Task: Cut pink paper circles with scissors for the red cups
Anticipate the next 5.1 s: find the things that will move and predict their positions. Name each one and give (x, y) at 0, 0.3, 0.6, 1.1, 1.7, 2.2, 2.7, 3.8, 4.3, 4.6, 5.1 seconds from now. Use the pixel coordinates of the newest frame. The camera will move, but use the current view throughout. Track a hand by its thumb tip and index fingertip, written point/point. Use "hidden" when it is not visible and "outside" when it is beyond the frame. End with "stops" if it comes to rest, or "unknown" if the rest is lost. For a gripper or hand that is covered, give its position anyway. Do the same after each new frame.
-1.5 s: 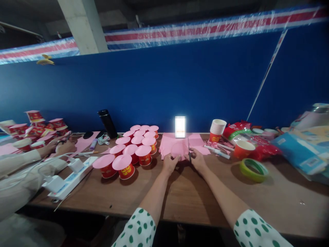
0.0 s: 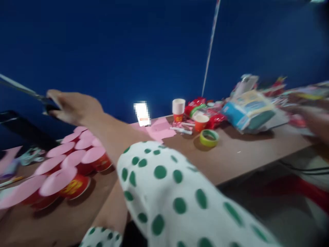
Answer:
black-handled scissors: (37, 97) (112, 77) (155, 133) (148, 142) (147, 142) stops
right hand: (37, 99)/(56, 101) (116, 81)/(116, 91) (148, 134)/(151, 132) (144, 146)/(144, 142) (143, 147)/(143, 145) stops

